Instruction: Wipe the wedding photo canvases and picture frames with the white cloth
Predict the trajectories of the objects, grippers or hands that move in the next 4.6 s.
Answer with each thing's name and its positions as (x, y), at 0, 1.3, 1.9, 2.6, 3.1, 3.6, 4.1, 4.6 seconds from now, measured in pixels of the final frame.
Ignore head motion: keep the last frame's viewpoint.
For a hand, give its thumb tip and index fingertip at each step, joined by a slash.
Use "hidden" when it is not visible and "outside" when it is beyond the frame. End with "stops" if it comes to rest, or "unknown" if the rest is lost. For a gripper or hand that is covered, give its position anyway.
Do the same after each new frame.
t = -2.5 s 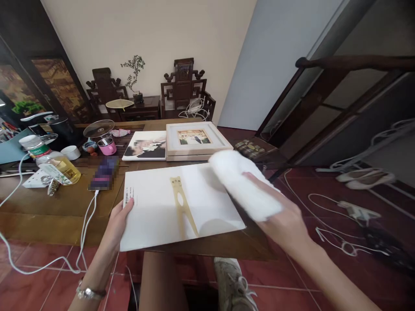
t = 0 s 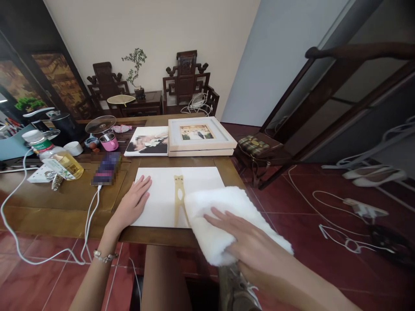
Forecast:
white fluffy cloth: (228, 223) (207, 169) (222, 214) (225, 229) (200, 181) (190, 183) (187, 217) (180, 172)
right hand: (240, 248)/(224, 255) (206, 187)/(198, 189) (230, 243)/(221, 246) (232, 260)/(228, 267) (192, 204)/(180, 200) (185, 209)/(174, 207) (171, 253)/(168, 243) (169, 192)/(164, 187)

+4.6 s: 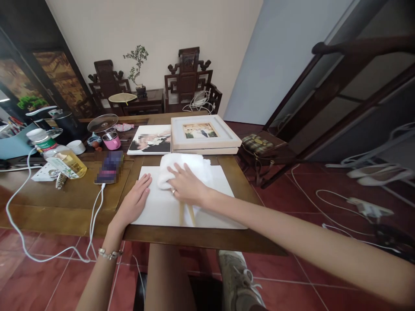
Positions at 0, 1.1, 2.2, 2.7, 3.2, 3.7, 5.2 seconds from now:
white fluffy cloth: (185, 171) (171, 208) (221, 170) (225, 202) (220, 185) (225, 180) (238, 228)
left hand: (151, 189)/(155, 178) (138, 186)/(147, 175) (152, 192)/(154, 180) stops
right hand: (174, 191)/(168, 185) (171, 241)/(166, 238) (218, 184)/(215, 187) (233, 229)/(229, 237) (219, 208)/(218, 217) (230, 199)/(222, 208) (251, 257)/(230, 262)

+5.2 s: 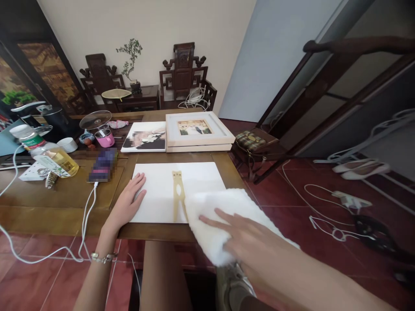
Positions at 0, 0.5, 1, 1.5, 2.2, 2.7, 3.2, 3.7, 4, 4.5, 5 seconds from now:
white fluffy cloth: (230, 223) (214, 192) (198, 177) (204, 231) (200, 213) (185, 170) (183, 199) (176, 205) (178, 193) (162, 201) (170, 167)
right hand: (242, 250)/(222, 256) (212, 212)/(195, 210) (198, 200)/(183, 198) (204, 266)/(186, 266) (185, 245)/(175, 236) (173, 188)/(168, 184) (167, 224)/(162, 219) (158, 233)/(154, 226) (165, 215)/(159, 210) (142, 230)/(144, 223) (159, 184)/(153, 184)

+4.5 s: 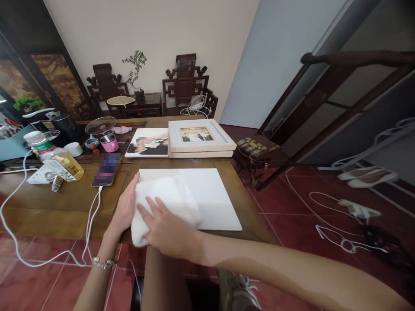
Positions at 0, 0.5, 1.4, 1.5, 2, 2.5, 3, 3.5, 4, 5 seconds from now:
white fluffy cloth: (165, 206) (173, 173) (220, 177) (223, 191) (210, 178) (223, 207) (208, 175) (235, 237) (206, 173) (203, 208)
left hand: (134, 188)/(139, 175) (147, 194)/(153, 185) stops
right hand: (145, 234)/(147, 228) (162, 189)/(156, 189) (223, 196)/(212, 196) (228, 215)/(216, 217) (215, 197)/(204, 198) (228, 232)/(218, 238) (212, 193)/(201, 193) (244, 269)/(233, 278) (205, 192)/(194, 191) (190, 226)/(186, 229)

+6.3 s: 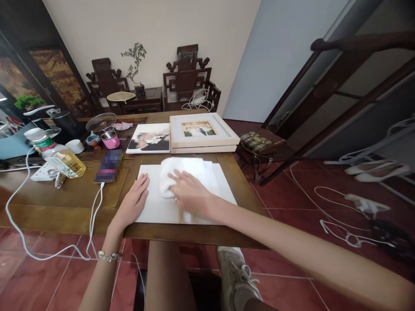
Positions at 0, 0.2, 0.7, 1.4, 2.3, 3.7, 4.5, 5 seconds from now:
white fluffy cloth: (188, 177) (187, 176) (179, 191) (183, 221) (183, 198) (227, 215) (230, 220) (214, 166)
right hand: (178, 197)/(170, 191) (176, 199)/(171, 195) (173, 210)/(166, 207) (170, 250)/(166, 245) (176, 221)/(171, 223) (231, 245)/(224, 250) (229, 251)/(227, 259) (201, 182)/(200, 181)

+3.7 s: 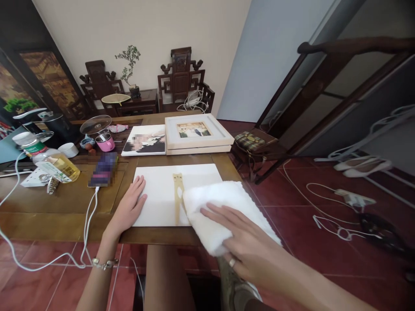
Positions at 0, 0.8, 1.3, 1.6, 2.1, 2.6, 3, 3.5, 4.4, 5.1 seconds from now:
white fluffy cloth: (224, 216) (227, 221) (209, 168) (221, 205) (208, 175) (224, 217) (210, 174) (222, 217) (208, 219) (200, 210)
right hand: (228, 246)/(221, 252) (227, 253)/(225, 261) (197, 184)/(196, 183) (215, 233)/(215, 239) (198, 194)/(199, 195) (218, 247)/(222, 254) (199, 190)/(199, 192) (214, 247)/(219, 255) (199, 249)/(202, 257) (181, 240)/(183, 239)

